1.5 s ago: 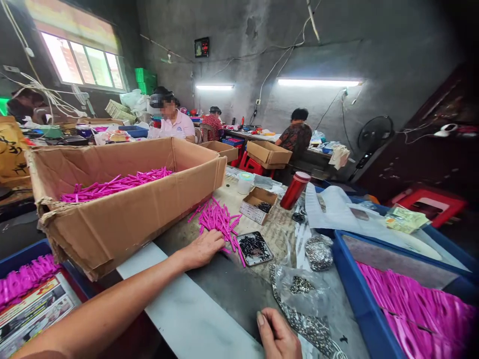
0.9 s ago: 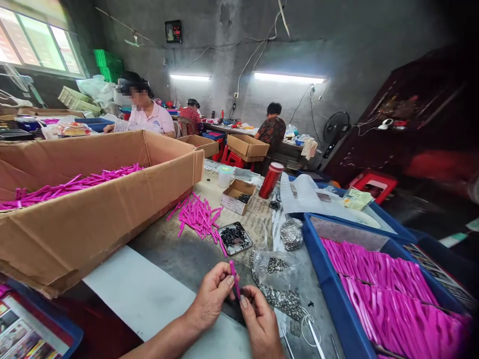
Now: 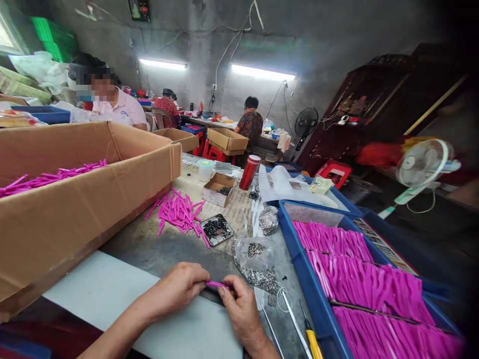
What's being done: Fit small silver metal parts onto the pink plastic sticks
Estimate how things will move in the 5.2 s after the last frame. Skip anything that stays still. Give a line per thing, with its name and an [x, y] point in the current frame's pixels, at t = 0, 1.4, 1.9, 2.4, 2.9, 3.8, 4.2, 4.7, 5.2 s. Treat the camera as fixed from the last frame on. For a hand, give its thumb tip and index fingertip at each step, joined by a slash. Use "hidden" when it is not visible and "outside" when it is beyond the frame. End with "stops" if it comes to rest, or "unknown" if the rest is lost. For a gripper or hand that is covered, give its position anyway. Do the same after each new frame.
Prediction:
pink plastic stick: [213, 284] [207, 249] [207, 250] [207, 249] [205, 248] [200, 242] [196, 243] stops
left hand: [205, 282]/[206, 294] [203, 255]/[209, 256] [203, 254]/[209, 258] [202, 254]/[209, 258] [202, 252]/[209, 254] [205, 245]/[202, 252] stops
right hand: [221, 287]/[221, 291] [217, 236]/[215, 239] [215, 236]/[215, 239] [218, 236]/[217, 238] [217, 237]/[215, 240] [210, 247]/[209, 253] [210, 245]/[211, 254] [207, 248]/[207, 255] [207, 248]/[207, 255]

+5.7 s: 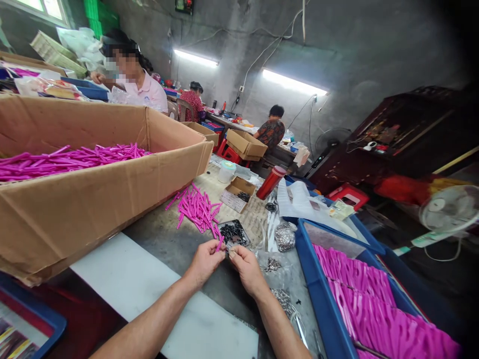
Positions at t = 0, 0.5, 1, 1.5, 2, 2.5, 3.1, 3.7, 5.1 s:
pink plastic stick: [219, 245] [222, 248] [223, 249] [223, 249] [223, 249] [223, 248] [223, 248] [223, 249] [229, 251]
left hand: [225, 254]/[226, 252] [228, 255]/[225, 260] [228, 254]/[224, 261] [229, 255]/[226, 261] [229, 254]/[225, 262] [228, 255]/[224, 261] [228, 254]/[224, 261] [228, 254]/[229, 260] [228, 254]/[233, 260]

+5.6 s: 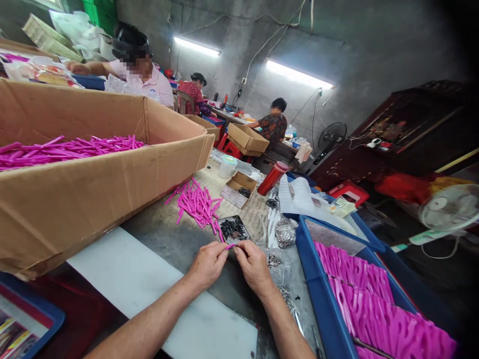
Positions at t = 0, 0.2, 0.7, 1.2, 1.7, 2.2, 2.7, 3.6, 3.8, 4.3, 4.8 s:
tiny silver metal part: hidden hidden hidden hidden hidden hidden hidden hidden hidden [249, 266] [240, 274]
right hand: [236, 248]/[233, 251] [236, 247]/[234, 251] [236, 246]/[235, 250] [240, 242]/[236, 245] [275, 253]/[270, 253] [279, 259]/[272, 258] [269, 258]/[265, 261] [272, 258]/[267, 261] [273, 257]/[268, 262] [253, 268]/[247, 273] [244, 276]/[240, 280]

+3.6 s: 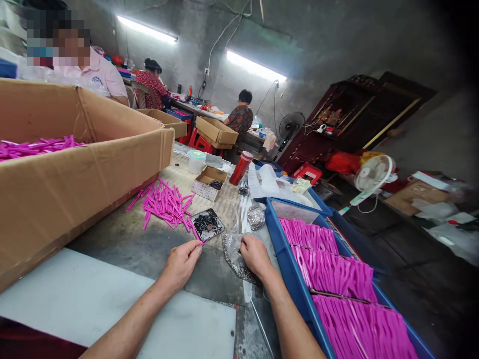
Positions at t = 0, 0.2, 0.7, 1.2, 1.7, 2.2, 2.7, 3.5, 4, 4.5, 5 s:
tiny silver metal part: hidden hidden [222, 257] [216, 266] stops
right hand: [244, 243]/[241, 248] [245, 243]/[241, 248] [226, 258]/[221, 263] [219, 267]/[217, 271] [220, 268]/[217, 272] [223, 266]/[219, 267] [220, 270]/[215, 270] stops

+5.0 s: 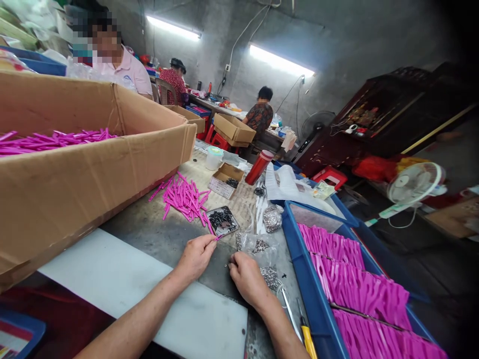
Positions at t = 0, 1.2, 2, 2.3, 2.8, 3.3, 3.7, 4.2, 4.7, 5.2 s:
tiny silver metal part: [228, 265] [229, 259] [228, 258] [228, 258] [227, 258] [227, 258] [228, 258] [230, 256] stops

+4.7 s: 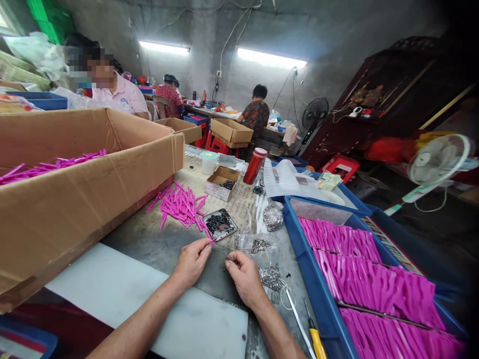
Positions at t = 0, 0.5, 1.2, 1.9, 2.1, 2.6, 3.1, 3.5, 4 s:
pink plastic stick: [210, 242] [209, 243] [212, 242] [226, 251] [231, 253] [233, 255] stops
tiny silver metal part: [226, 260] [227, 260] [227, 258] [234, 254] stops
left hand: [210, 246]/[215, 248] [209, 246]/[215, 246] [209, 248]/[218, 241] [222, 258]/[233, 250] [227, 260]/[237, 252] [230, 262]/[240, 255] stops
right hand: [228, 261]/[228, 266] [229, 261]/[228, 266] [228, 259]/[229, 262] [236, 257]/[236, 258] [238, 256]/[238, 257] [239, 255]/[238, 259] [240, 252]/[236, 260] stops

